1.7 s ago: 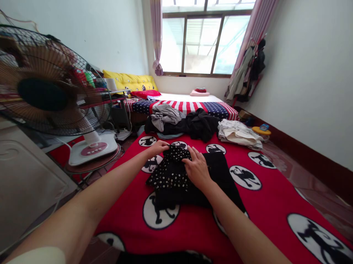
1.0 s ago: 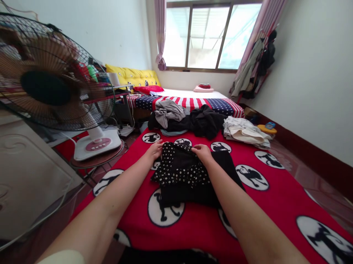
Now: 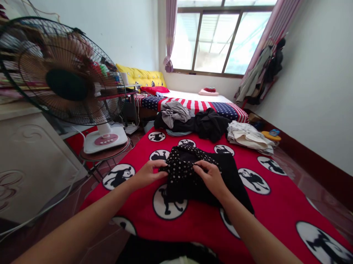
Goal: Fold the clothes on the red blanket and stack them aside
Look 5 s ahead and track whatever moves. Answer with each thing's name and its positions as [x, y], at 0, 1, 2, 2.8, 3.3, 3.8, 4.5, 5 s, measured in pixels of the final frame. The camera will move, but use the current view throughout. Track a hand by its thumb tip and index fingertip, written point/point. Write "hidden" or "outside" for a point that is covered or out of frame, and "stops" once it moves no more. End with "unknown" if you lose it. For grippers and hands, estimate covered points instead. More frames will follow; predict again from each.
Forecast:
black garment with white dotted trim: [203, 178] [202, 178] [203, 178] [256, 196] [250, 151] [247, 131] stops
left hand: [168, 173]/[169, 172] [161, 188]/[165, 188] [173, 174]/[172, 163] [191, 158]/[191, 156] [212, 170]/[216, 166] [211, 171]/[216, 168] stops
right hand: [194, 166]/[193, 169] [199, 193]/[191, 195] [224, 167]/[230, 167] [312, 188]/[287, 186] unknown

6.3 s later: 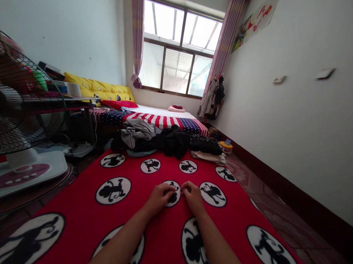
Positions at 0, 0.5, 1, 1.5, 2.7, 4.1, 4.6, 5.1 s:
black and cream sweatshirt: [174, 141] [174, 141] [174, 141] [174, 141] [176, 141] [173, 165] [165, 177] [147, 180]
left hand: [173, 192]/[177, 191] [173, 192]/[177, 191] [173, 191]/[177, 190] [173, 190]/[177, 189] [177, 146]/[175, 141] [142, 221]/[147, 214] [160, 183]/[158, 179] [110, 171]/[117, 166]
right hand: [184, 189]/[181, 190] [185, 189]/[181, 190] [185, 189]/[181, 190] [185, 189]/[181, 189] [173, 180]/[170, 181] [177, 177]/[181, 163] [147, 213]/[136, 209] [168, 180]/[169, 175]

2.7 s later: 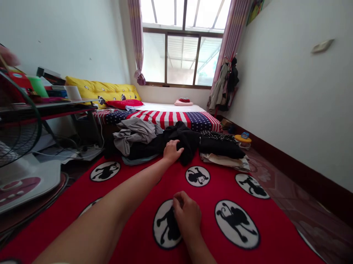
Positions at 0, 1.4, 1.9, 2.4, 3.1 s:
black and cream sweatshirt: [181, 142] [160, 213] [153, 224] [127, 223] [123, 244]
left hand: [183, 149]/[180, 142] outside [157, 208]/[157, 198] [89, 194]/[102, 184] [143, 229]/[132, 193]
right hand: [177, 199]/[174, 200] [181, 203]/[187, 177] outside [167, 206]/[171, 194] [183, 197]/[179, 192]

